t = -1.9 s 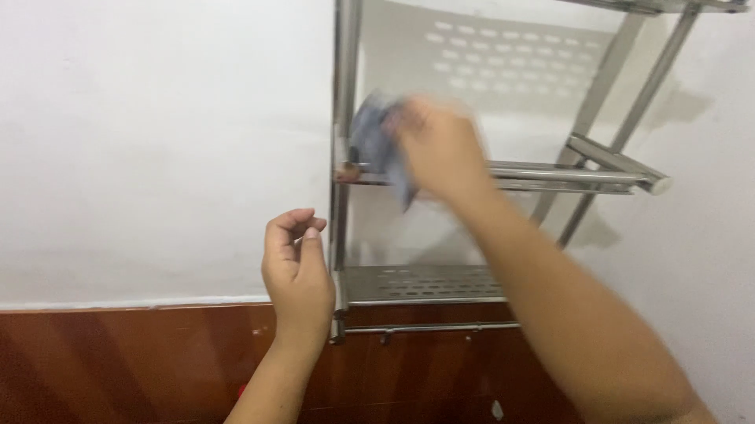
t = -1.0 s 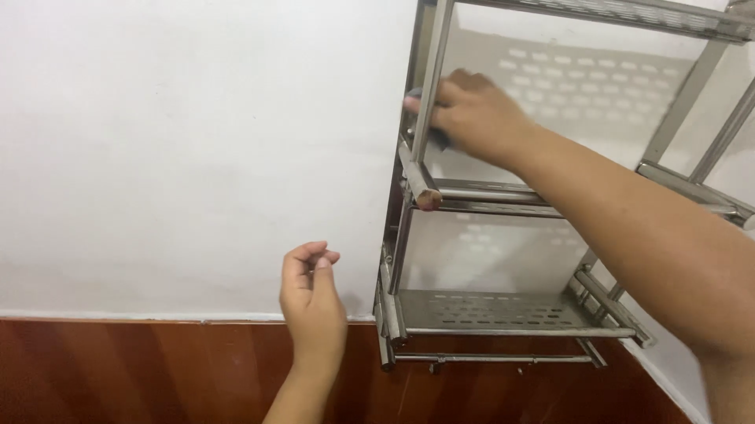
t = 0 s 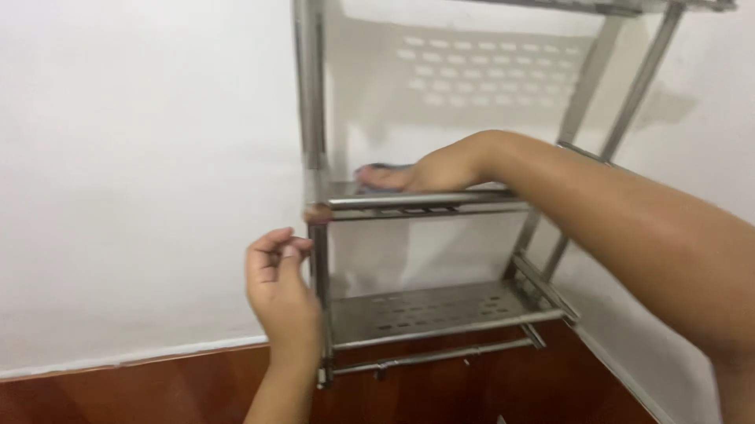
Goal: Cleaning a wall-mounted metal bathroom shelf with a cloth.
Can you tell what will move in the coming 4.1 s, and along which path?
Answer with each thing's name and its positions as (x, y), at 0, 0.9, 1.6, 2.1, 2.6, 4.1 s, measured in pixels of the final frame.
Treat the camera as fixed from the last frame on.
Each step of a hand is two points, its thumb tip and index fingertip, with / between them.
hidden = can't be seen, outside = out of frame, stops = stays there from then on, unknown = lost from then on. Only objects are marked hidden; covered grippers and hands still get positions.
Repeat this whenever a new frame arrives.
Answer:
gray cleaning cloth: (382, 172) (390, 140) (387, 297) (458, 262) (341, 214) outside
left hand: (291, 245)/(292, 232) (305, 281)/(306, 268) (361, 290)/(352, 279) (367, 261)/(381, 249) (324, 289)/(334, 279) outside
right hand: (383, 200)/(359, 175) (413, 147)/(382, 125) (396, 265)/(390, 258) (464, 267)/(470, 248) (351, 234)/(343, 227) outside

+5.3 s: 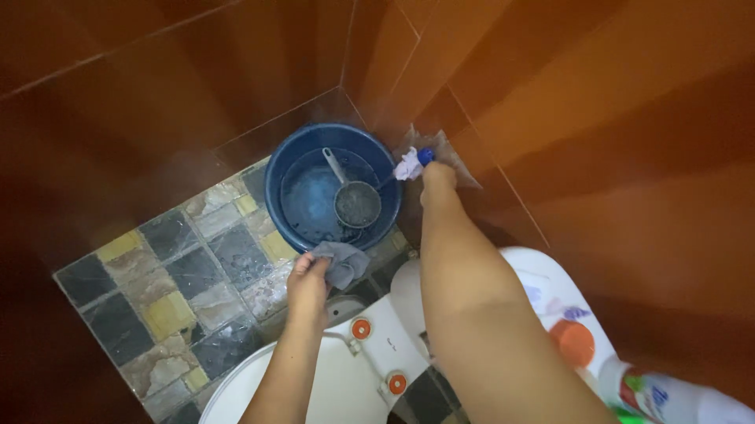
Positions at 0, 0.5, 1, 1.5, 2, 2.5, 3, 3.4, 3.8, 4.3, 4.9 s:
gray cleaning cloth: (342, 263) (346, 257) (344, 289) outside outside outside hidden hidden hidden hidden hidden
left hand: (327, 255)/(329, 249) (330, 253)/(332, 245) (317, 282)/(325, 266) outside outside unknown
right hand: (428, 163)/(426, 167) (409, 157)/(410, 154) (385, 209)/(369, 196) outside outside unknown

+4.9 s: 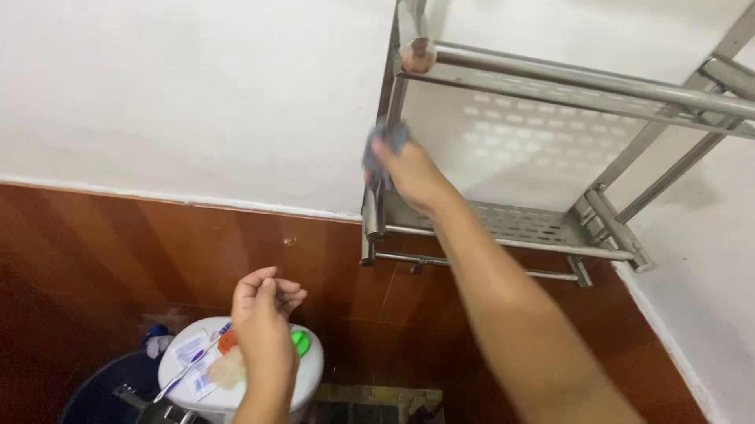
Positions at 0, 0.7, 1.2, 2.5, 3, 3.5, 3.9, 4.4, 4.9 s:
gray cleaning cloth: (381, 147) (419, 120) (379, 68) (368, 214) outside (388, 106) (312, 28) (427, 84) (375, 57)
left hand: (271, 279)/(275, 270) (202, 310)/(205, 298) (249, 306)/(251, 296) (372, 220)/(372, 202) outside (372, 135)/(389, 95) (309, 65)/(309, 7) (401, 127)/(427, 63) (367, 73)/(384, 87)
right hand: (381, 136)/(375, 144) (407, 91)/(408, 90) (395, 81)/(387, 36) (382, 213)/(380, 204) (453, 166)/(438, 164) (451, 161)/(436, 152) (453, 133)/(434, 124) (481, 150)/(468, 139) (486, 162)/(471, 151)

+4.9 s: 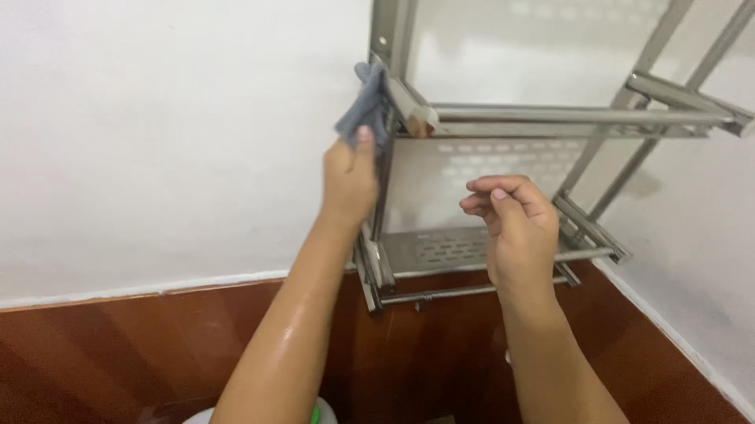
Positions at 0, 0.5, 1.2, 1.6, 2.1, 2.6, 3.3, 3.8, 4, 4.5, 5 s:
gray cleaning cloth: (366, 108) (372, 214) (409, 257) (415, 317) (398, 183) (435, 220) (524, 239) (487, 333) (516, 361) hidden hidden
left hand: (363, 125)/(376, 134) (355, 218)/(374, 240) (414, 266)/(399, 251) (423, 309)/(408, 285) (352, 257)/(352, 261) (331, 272)/(339, 273) (417, 293)/(413, 288) (500, 319)/(474, 306) (519, 340)/(517, 328) (488, 351)/(505, 368) (463, 422)/outside
right hand: (497, 190)/(481, 183) (521, 233)/(508, 229) (470, 252)/(456, 251) (432, 311)/(396, 292) (410, 196)/(404, 176) (454, 237)/(416, 215) (563, 242)/(517, 238) (514, 360)/(501, 337) (533, 337)/(510, 339) (525, 378)/(535, 389) outside

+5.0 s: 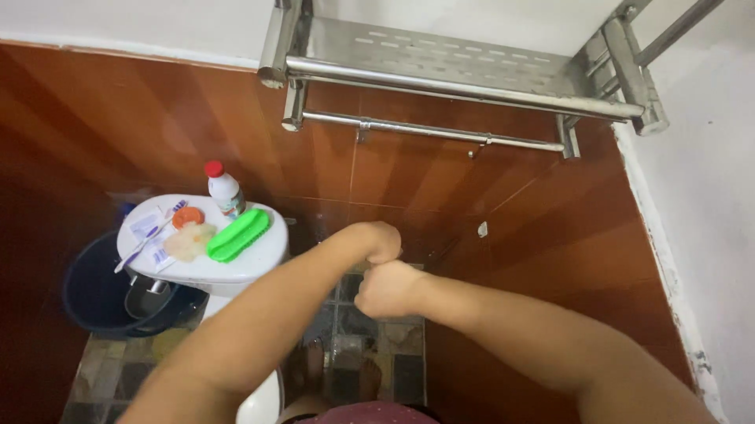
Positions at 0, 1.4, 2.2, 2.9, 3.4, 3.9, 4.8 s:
gray cleaning cloth: hidden (687, 121) (646, 24) outside outside (652, 1) (607, 64)
left hand: (393, 260)/(378, 265) (569, 111)/(576, 98) (462, 120)/(471, 119) (424, 122)/(432, 122) (434, 126)/(444, 118) (427, 113)/(418, 59) (415, 124)/(408, 83)
right hand: (374, 307)/(379, 303) (723, 99)/(747, 81) (684, 10)/outside outside outside (611, 47)/(588, 28) (570, 84)/(571, 100)

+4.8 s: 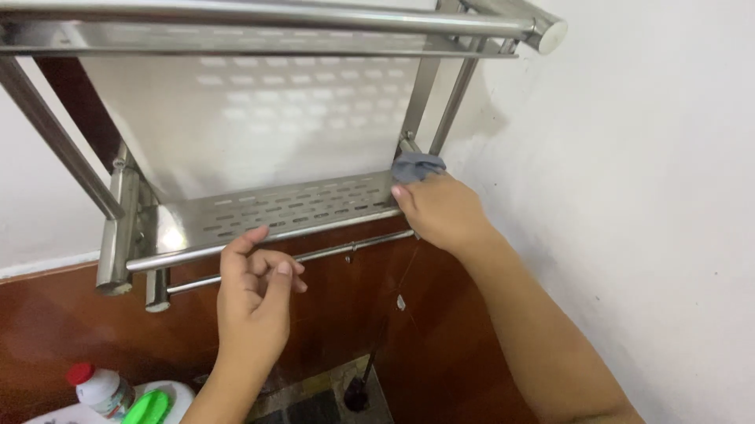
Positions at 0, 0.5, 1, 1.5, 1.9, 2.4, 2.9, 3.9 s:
gray cleaning cloth: (416, 168) (380, 165) (233, 186) (369, 190) (154, 296) (142, 310) (388, 233) (239, 294)
left hand: (285, 265)/(266, 232) (285, 269)/(273, 239) (192, 300)/(176, 277) (171, 300)/(152, 284) (134, 314)/(110, 297) (83, 340)/(122, 300) (197, 321)/(187, 309) (144, 351)/(139, 340)
right hand: (397, 190)/(406, 196) (340, 185)/(360, 186) (175, 229)/(204, 213) (353, 200)/(387, 223) (186, 251)/(174, 221) (171, 275)/(162, 257) (413, 212)/(400, 209) (254, 298)/(243, 273)

